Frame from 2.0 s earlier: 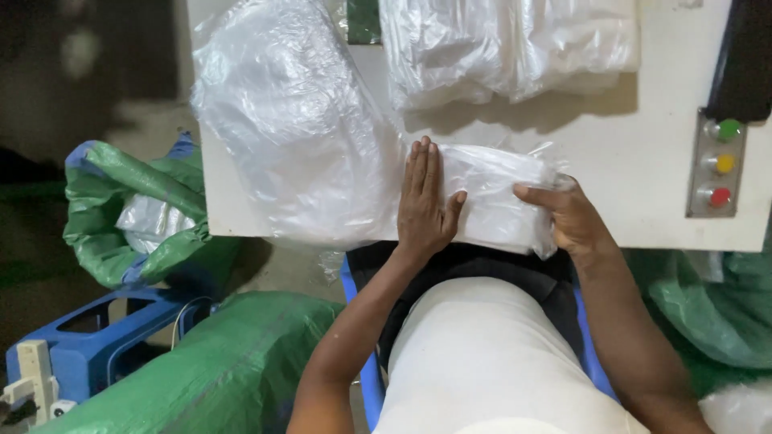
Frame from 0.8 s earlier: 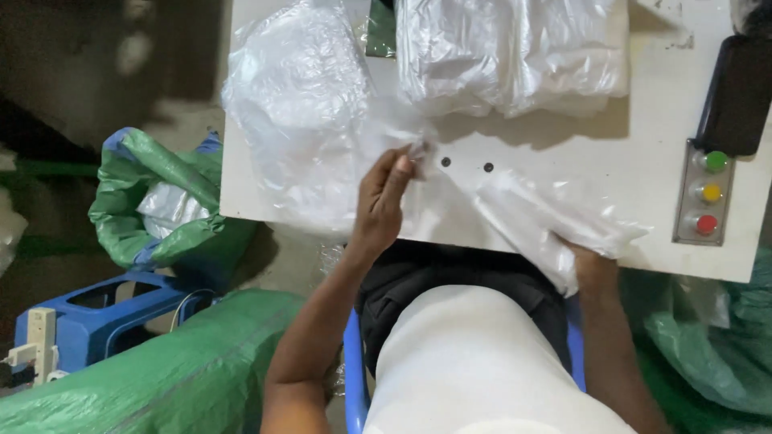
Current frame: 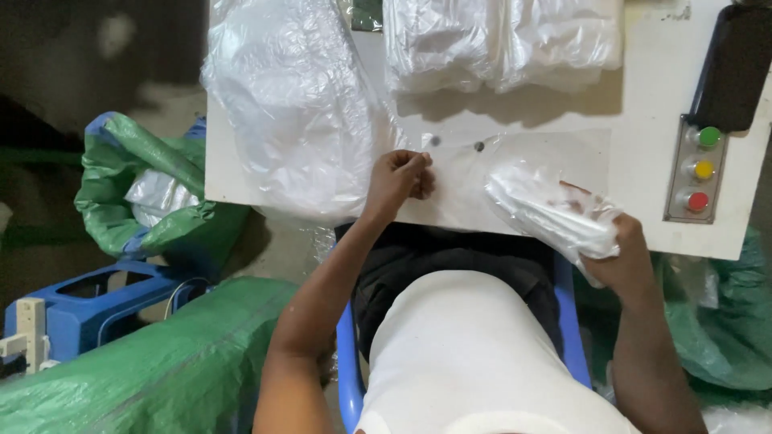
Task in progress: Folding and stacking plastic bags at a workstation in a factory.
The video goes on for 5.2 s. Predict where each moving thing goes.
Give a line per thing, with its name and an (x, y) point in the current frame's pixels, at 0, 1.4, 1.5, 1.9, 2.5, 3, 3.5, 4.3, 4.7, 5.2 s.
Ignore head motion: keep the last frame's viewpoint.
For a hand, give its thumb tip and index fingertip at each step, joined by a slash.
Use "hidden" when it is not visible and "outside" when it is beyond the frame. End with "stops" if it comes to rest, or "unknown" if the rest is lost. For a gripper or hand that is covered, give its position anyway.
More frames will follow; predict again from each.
folded bundle of plastic bags: (552, 215) (499, 164) (523, 136) (528, 176) (549, 165) (499, 216) (501, 228) (470, 141) (491, 138) (529, 181)
clear plastic wrapper bag: (495, 178) (485, 147) (515, 121) (536, 174) (559, 162) (505, 203) (505, 225) (478, 136) (497, 135) (532, 180)
left hand: (430, 159)/(430, 171) (544, 243)/(551, 235) (553, 269)/(558, 256) (529, 238)/(528, 192) (503, 177)/(517, 139) (508, 175)/(509, 143) (501, 194)/(484, 188) (480, 171)/(485, 157) (513, 167)/(519, 155) (546, 195)/(545, 193)
right hand: (567, 238)/(566, 214) (544, 168)/(520, 170) (566, 156)/(518, 163) (644, 160)/(676, 119) (490, 161)/(527, 110) (529, 175)/(537, 153) (524, 188)/(537, 188) outside (721, 41)/(716, 54) (543, 183)/(524, 202)

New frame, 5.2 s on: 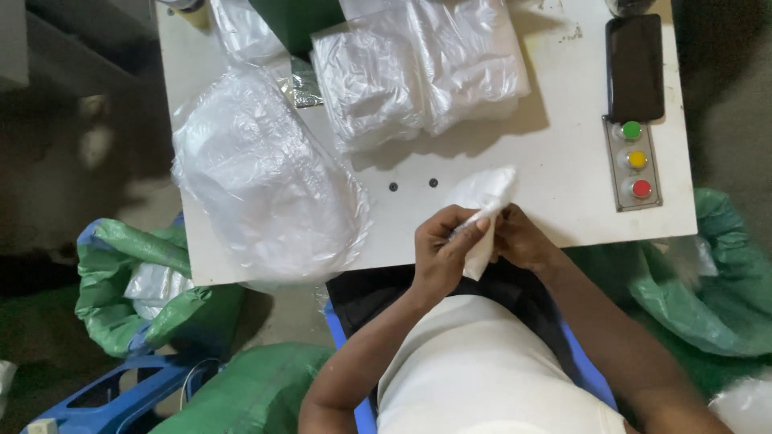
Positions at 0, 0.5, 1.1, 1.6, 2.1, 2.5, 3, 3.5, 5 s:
folded bundle of plastic bags: (482, 211) (483, 59) (465, 62) stops
clear plastic wrapper bag: (482, 211) (482, 60) hidden hidden hidden hidden hidden hidden hidden
large pile of clear bags: (268, 178) (268, 178) (262, 191) (256, 193) (250, 193) stops
bundle of clear plastic bags: outside outside outside outside outside outside outside (157, 99) (421, 195)
bundle of clear plastic bags: outside outside outside outside outside outside outside (555, 65) (539, 148)
left hand: (492, 226)/(491, 224) (427, 248)/(411, 218) (179, 215)/(172, 202) (258, 205)/(199, 189) (235, 91)/(256, 104) (192, 14)/(250, 69) outside/(251, 8) (215, 127)/(163, 117) (372, 202)/(344, 197)
right hand: (496, 209)/(487, 228) (500, 72)/(526, 23) (246, 161)/(295, 122) (273, 180)/(269, 136) (562, 118)/(533, 104) outside outside (570, 139)/(556, 128) (430, 225)/(425, 194)

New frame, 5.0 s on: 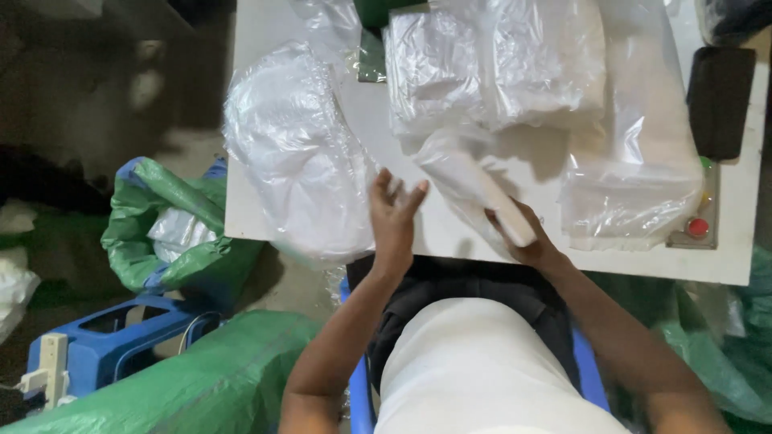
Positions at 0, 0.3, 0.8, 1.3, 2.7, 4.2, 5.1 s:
bundle of clear plastic bags: (473, 187) (479, 222) (490, 232) (631, 203) (541, 206) (492, 204) (481, 213)
clear plastic wrapper bag: hidden hidden (317, 186) (449, 203) (461, 216) (485, 202) (487, 214)
left hand: (429, 182)/(395, 174) (455, 207)/(445, 189) (311, 191)/(301, 199) (426, 172)/(447, 180) (435, 207)/(446, 206) (509, 257)/(513, 254) (485, 210)/(466, 160)
right hand: (480, 217)/(479, 187) (481, 243)/(480, 217) (486, 238)/(491, 221) (618, 215)/(641, 193) (559, 237)/(547, 219) (511, 226)/(506, 205) (549, 192)/(534, 178)

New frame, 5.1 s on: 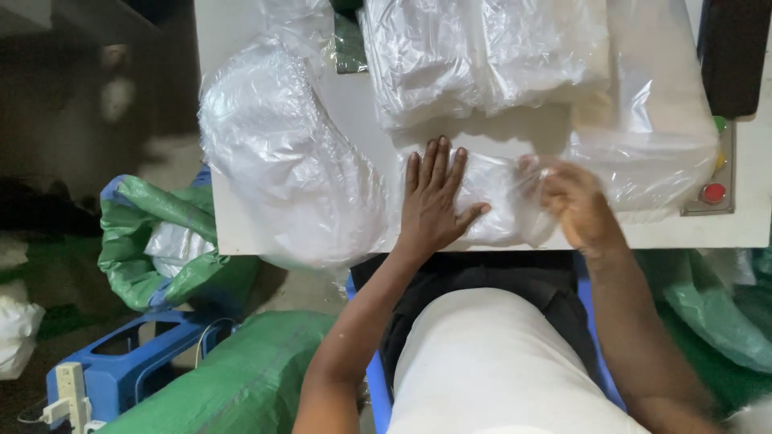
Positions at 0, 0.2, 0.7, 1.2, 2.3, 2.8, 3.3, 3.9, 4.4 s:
bundle of clear plastic bags: (482, 199) (481, 189) (468, 187) (468, 187) (468, 187) (468, 187) hidden hidden (473, 207)
bundle of clear plastic bags: (645, 115) (645, 115) (645, 115) (652, 100) (528, 353) (484, 270) (464, 196) (474, 187) (465, 176)
clear plastic wrapper bag: (489, 199) (493, 189) (473, 187) (473, 187) (473, 187) (473, 187) hidden hidden hidden
left hand: (487, 200)/(463, 149) (454, 185)/(445, 148) (445, 193)/(438, 164) (461, 214)/(466, 200) (470, 297)/(467, 278) (411, 214)/(464, 229) (436, 194)/(405, 163) (457, 186)/(432, 147) (448, 189)/(395, 153)
right hand: (553, 174)/(535, 159) (505, 182)/(487, 147) (617, 135)/(608, 119) (639, 60)/(669, 36) (532, 341)/(457, 314) (510, 252)/(506, 233) (491, 201)/(523, 163) (480, 191)/(522, 144) (497, 195)/(500, 174)

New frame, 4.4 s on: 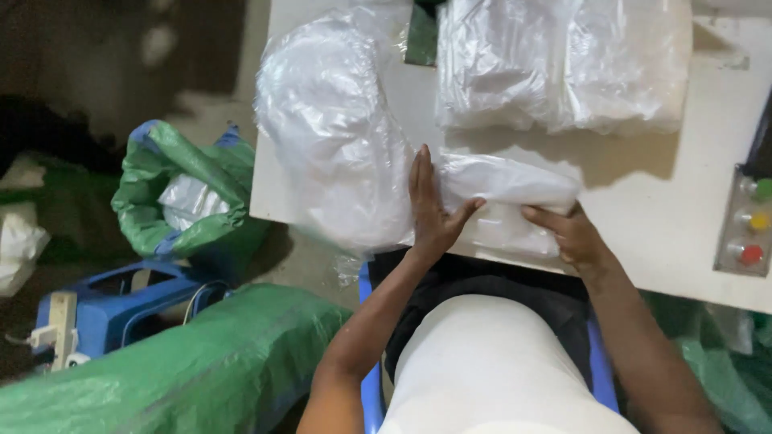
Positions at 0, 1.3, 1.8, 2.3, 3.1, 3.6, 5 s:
bundle of clear plastic bags: (501, 227) (617, 276) (609, 247) (547, 267) (538, 272) (523, 238) hidden
bundle of clear plastic bags: (507, 195) (642, 267) (628, 230) (568, 255) (559, 263) (533, 236) (556, 213)
clear plastic wrapper bag: hidden (508, 260) (511, 258) (516, 269) (497, 236) (522, 221) (572, 215)
left hand: (485, 204)/(441, 160) (451, 194)/(513, 207) (464, 257)/(468, 258) (492, 235)/(476, 255) (489, 228)/(476, 224) (488, 209)/(495, 180) (503, 229)/(525, 191)
right hand: (527, 220)/(532, 200) (648, 291)/(657, 259) (611, 249)/(651, 221) (553, 248)/(583, 215) (553, 291)/(550, 245) (558, 271)/(547, 225) (459, 232)/(471, 183)

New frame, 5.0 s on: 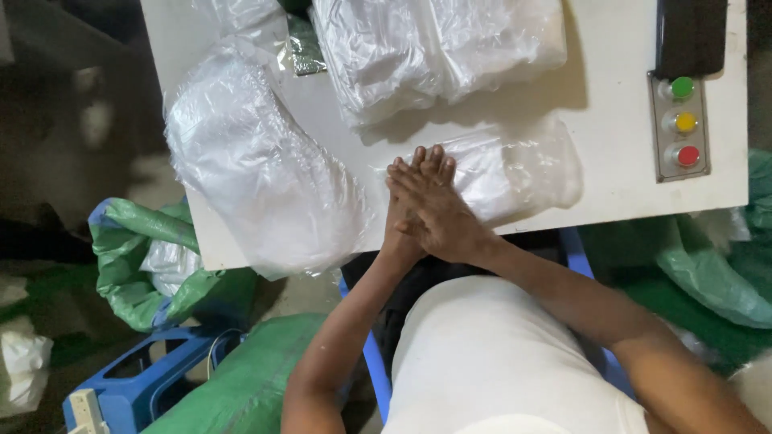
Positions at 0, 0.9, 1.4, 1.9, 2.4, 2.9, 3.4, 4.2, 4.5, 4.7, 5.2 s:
bundle of clear plastic bags: (482, 178) (474, 222) (469, 240) (408, 173) (430, 171) (482, 207) (362, 38) (374, 39) stops
clear plastic wrapper bag: (501, 175) (474, 216) (469, 240) (408, 173) (430, 171) (482, 207) (362, 38) (374, 39) stops
bundle of clear plastic bags: hidden hidden outside outside outside outside outside outside outside outside (150, 89)
bundle of clear plastic bags: hidden hidden hidden outside outside outside outside outside outside outside (611, 34)
left hand: (446, 206)/(453, 164) (461, 178)/(450, 162) (461, 201)/(450, 198) (422, 202)/(418, 194) (473, 187)/(476, 186) (488, 244)/(480, 231) (359, 59)/(329, 33) outside/(255, 13) outside outside (213, 105)/(160, 108)
right hand: (395, 227)/(393, 175) (485, 166)/(486, 155) (489, 196)/(490, 190) outside (593, 70)/(595, 74) (497, 199)/(477, 205) (458, 16)/outside outside outside outside (582, 156)/(565, 104)

